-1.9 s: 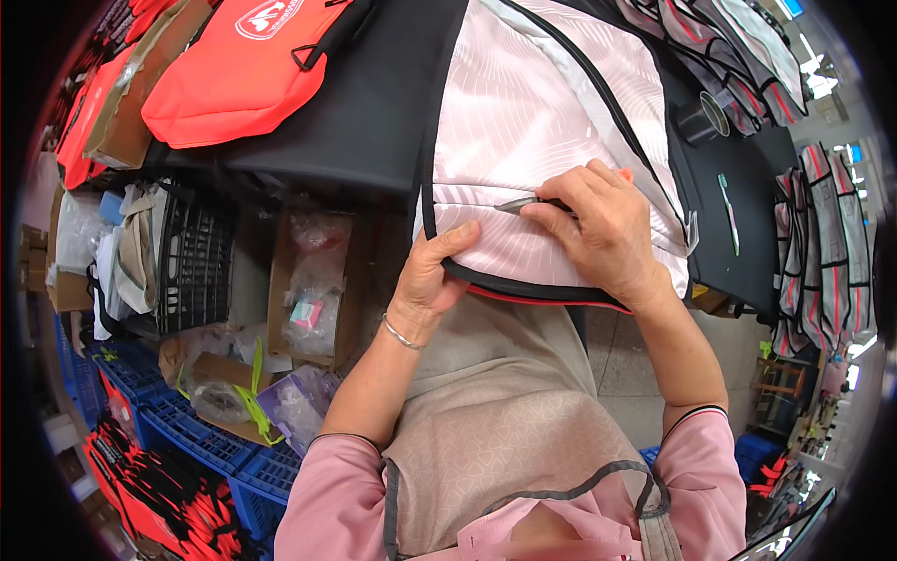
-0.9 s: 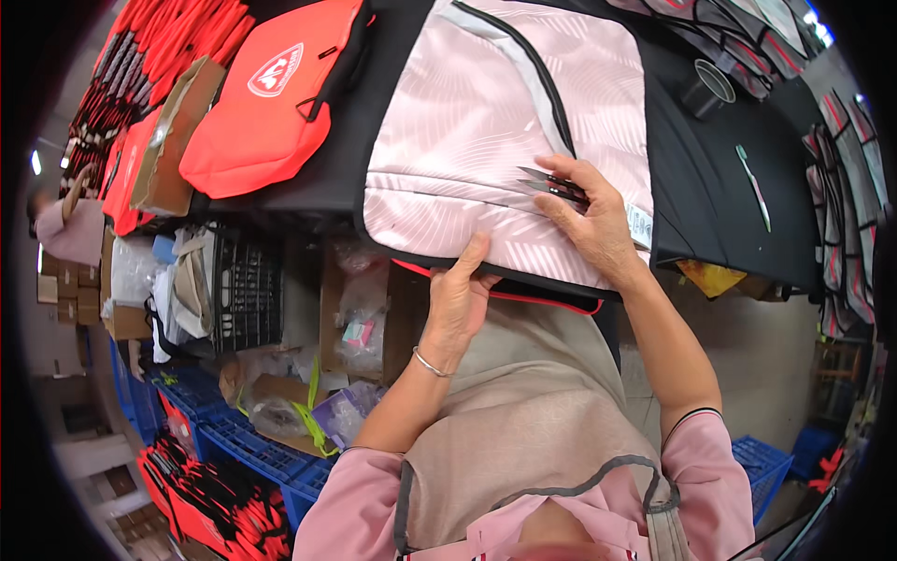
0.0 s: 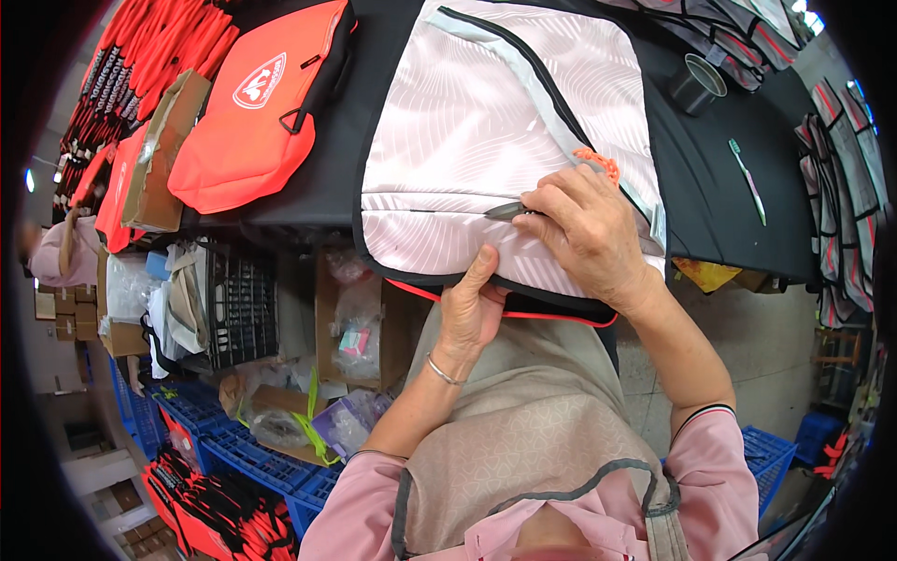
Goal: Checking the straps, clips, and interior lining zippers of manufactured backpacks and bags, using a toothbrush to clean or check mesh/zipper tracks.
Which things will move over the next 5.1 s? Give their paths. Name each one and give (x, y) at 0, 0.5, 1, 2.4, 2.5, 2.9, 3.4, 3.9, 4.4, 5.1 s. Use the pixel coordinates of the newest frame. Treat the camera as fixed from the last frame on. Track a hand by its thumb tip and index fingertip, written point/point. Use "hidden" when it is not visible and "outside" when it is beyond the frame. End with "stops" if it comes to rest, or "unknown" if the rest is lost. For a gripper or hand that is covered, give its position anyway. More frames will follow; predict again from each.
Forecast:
pink patterned inside-out bag: (513, 143) (510, 135) (520, 137) (529, 145) (529, 144) (535, 141) stops
black thread snips with orange cord: (524, 209) (525, 210) (534, 184) (617, 209) (597, 214) (595, 237) (594, 232) (592, 233) (625, 207) (626, 203)
left hand: (485, 248)/(494, 225) (489, 251)/(496, 236) (494, 252)/(493, 235) (556, 257)/(540, 237) (557, 252)/(543, 233) (552, 245)/(549, 221) (551, 247)/(548, 223) (552, 248)/(551, 226) (543, 270)/(534, 251) (574, 246)/(566, 235)
right hand: (525, 222)/(538, 204) (527, 224)/(538, 209) (530, 192)/(533, 169) (603, 210)/(602, 199) (592, 213)/(592, 202) (594, 247)/(616, 233) (590, 240)/(612, 228) (590, 240)/(611, 227) (620, 206)/(626, 204) (630, 196)/(625, 199)

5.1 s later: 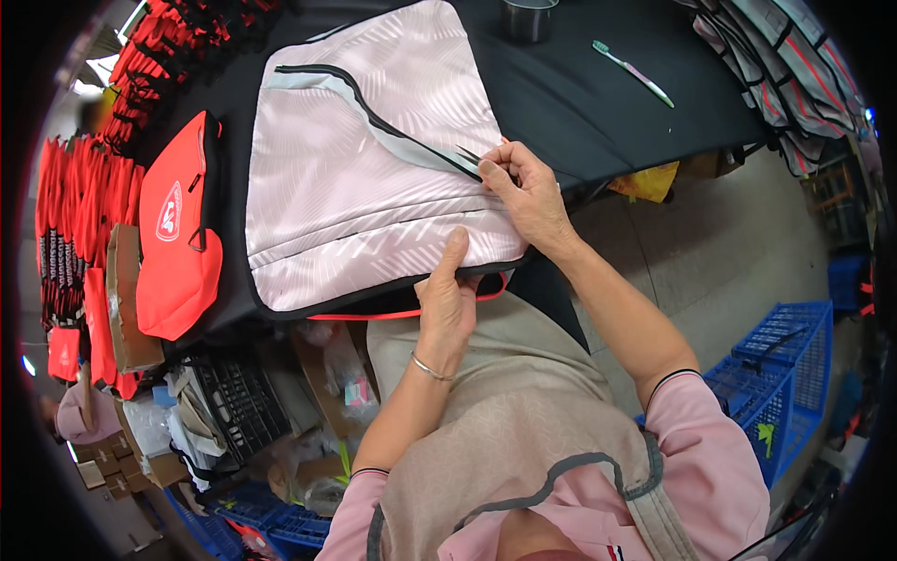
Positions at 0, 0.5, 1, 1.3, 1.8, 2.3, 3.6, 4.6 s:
pink patterned inside-out bag: (378, 161) (376, 158) (373, 157) (373, 156) (376, 160) (374, 153) (398, 173) (401, 190)
black thread snips with orange cord: (491, 168) (501, 206) (492, 208) (517, 196) (503, 210) (572, 154) (612, 88) (612, 88)
left hand: (456, 235)/(452, 226) (453, 237)/(440, 216) (454, 238)/(442, 217) (455, 238)/(441, 216) (451, 238)/(439, 218) (444, 266)/(445, 250) (286, 267)/(301, 256) (300, 326)/(312, 317)
right hand: (481, 162)/(484, 166) (493, 220)/(510, 200) (490, 219)/(507, 202) (504, 208)/(511, 197) (498, 219)/(513, 203) (568, 132)/(562, 139) (424, 474)/(405, 461) (485, 163)/(476, 137)

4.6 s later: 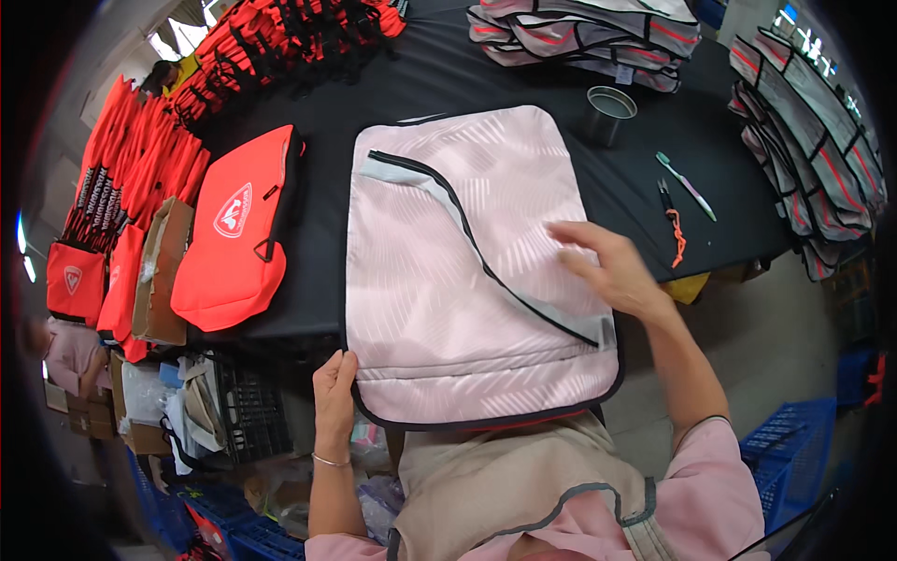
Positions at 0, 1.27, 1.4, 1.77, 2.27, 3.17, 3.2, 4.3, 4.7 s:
pink patterned inside-out bag: (474, 259) (462, 272) (459, 273) (465, 273) (460, 275) (467, 260) (465, 261) (467, 263) (467, 270)
green and white toothbrush: (687, 184) (682, 125) (649, 105) (631, 111) (637, 121) (415, 189) (414, 190) (503, 272) (474, 248)
left hand: (352, 357)/(364, 352) (365, 230)/(347, 196) (356, 218)/(345, 204) (359, 224)/(352, 205) (352, 215)/(332, 216) (382, 227)/(381, 215) (382, 227)/(381, 215) (440, 271)/(475, 242) (438, 296)/(451, 287)
right hand: (561, 256)/(555, 231) (684, 150)/(685, 145) (658, 120)/(656, 118) (640, 115)/(640, 114) (652, 130)/(651, 133) (453, 196)/(451, 190) (452, 199)/(451, 193) (541, 306)/(541, 302) (509, 284)/(507, 277)

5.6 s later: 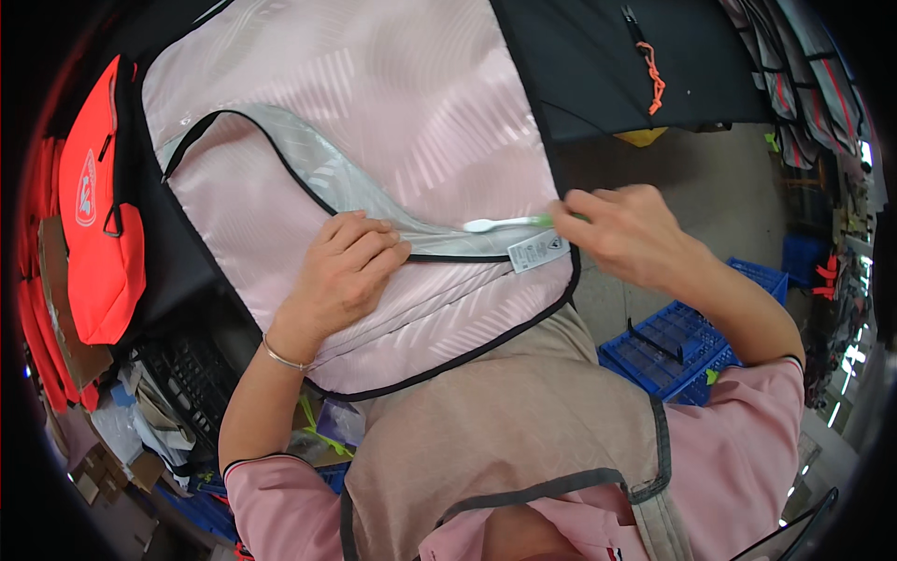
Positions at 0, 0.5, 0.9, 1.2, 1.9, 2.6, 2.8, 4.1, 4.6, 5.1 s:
pink patterned inside-out bag: (357, 175) (358, 172) (358, 159) (354, 157) (157, 106) (258, 158) (287, 160) (299, 150) (293, 161) (283, 173)
green and white toothbrush: (538, 220) (558, 210) (619, 75) (624, 17) (712, 52) outside (244, 87) (204, 164) (216, 162) (254, 160)
left hand: (388, 263)/(405, 248) (376, 267)/(394, 253) (450, 360)/(467, 320) (409, 349)/(441, 314) (131, 354)/(134, 306) (269, 325)/(247, 296) (230, 339)/(192, 339) (193, 213)/(173, 196) (200, 215)/(179, 199) (242, 256)/(242, 222)
right hand: (586, 233)/(562, 214) (599, 215)/(593, 209) (621, 113)/(632, 92) (626, 36)/(636, 30) (705, 74)/(707, 67) outside (267, 87)/(268, 79) (243, 168)/(205, 159) (258, 161)/(216, 153) (299, 144)/(251, 155)

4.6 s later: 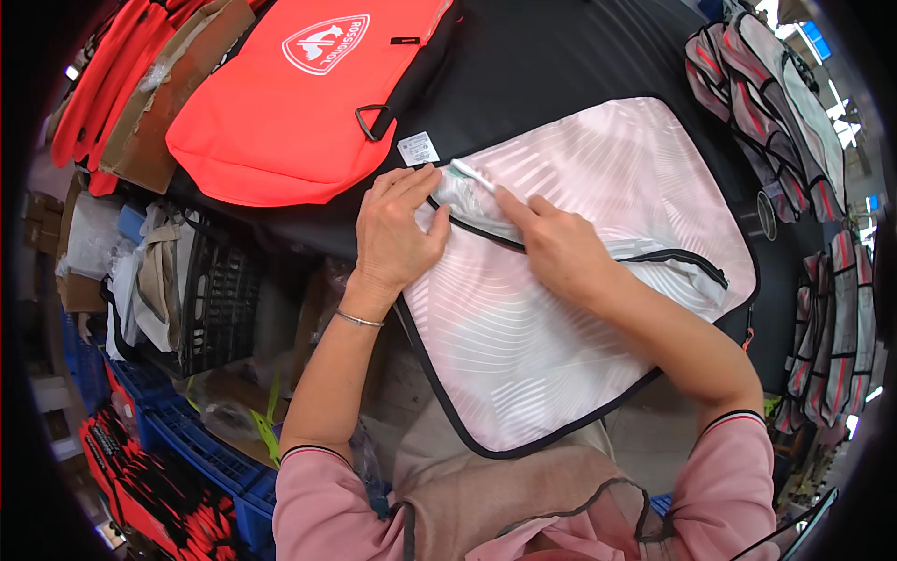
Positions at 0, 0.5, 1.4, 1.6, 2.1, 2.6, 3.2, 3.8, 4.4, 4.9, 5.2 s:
pink patterned inside-out bag: (568, 264) (561, 267) (552, 295) (543, 300) (569, 305) (576, 310) (584, 314) (615, 317) (582, 305) (600, 240) (568, 243)
green and white toothbrush: (498, 192) (537, 231) (572, 279) (619, 303) (662, 323) (622, 311) (659, 327) (650, 323) (668, 349) (678, 254) (660, 262)
left hand: (439, 209)/(435, 176) (462, 284)/(495, 264) (416, 303)/(448, 296) (407, 314)/(439, 305) (459, 322)/(465, 295) (601, 415)/(615, 376) (611, 367)/(622, 345) (638, 429)/(664, 375) (597, 402)/(631, 390) (625, 302)/(657, 287) (614, 342)/(643, 310)
right hand: (533, 232)/(506, 187) (577, 256)/(542, 227) (619, 293)/(577, 276) (664, 319)/(624, 300) (691, 343)/(665, 319) (654, 329)/(628, 310) (689, 346)/(662, 326) (681, 339)/(656, 320) (685, 381)/(675, 355) (697, 274)/(679, 247) (682, 295)/(670, 265)

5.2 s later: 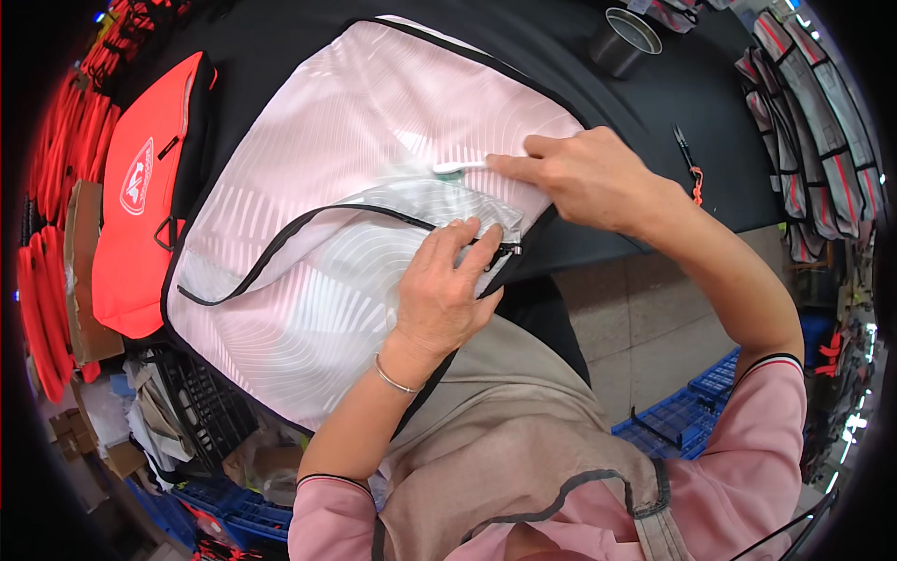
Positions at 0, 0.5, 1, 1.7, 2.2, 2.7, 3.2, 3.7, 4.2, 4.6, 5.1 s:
pink patterned inside-out bag: (367, 213) (373, 216) (378, 218) (389, 214) (388, 212) (383, 210) (384, 209) (387, 223) (376, 227) (384, 231) (413, 222)
green and white toothbrush: (493, 164) (496, 175) (519, 193) (564, 232) (579, 246) (504, 183) (507, 191) (527, 184) (519, 182) (546, 196) (593, 263)
left hand: (494, 277)/(497, 231) (487, 272)/(511, 238) (486, 265)/(507, 236) (487, 281)/(512, 262) (482, 277)/(505, 256) (503, 276)/(516, 266) (497, 282)/(516, 266) (446, 271)/(447, 231) (442, 272)/(451, 236) (467, 270)/(463, 228) (504, 302)/(526, 272)
right hand: (548, 185)/(509, 160) (547, 203)/(526, 177) (560, 219)/(538, 190) (614, 286)/(590, 239) (620, 300)/(595, 248) (554, 214)/(540, 192) (560, 210)/(535, 188) (584, 202)/(554, 181) (573, 186)/(545, 179) (598, 211)/(570, 197) (650, 309)/(614, 262)

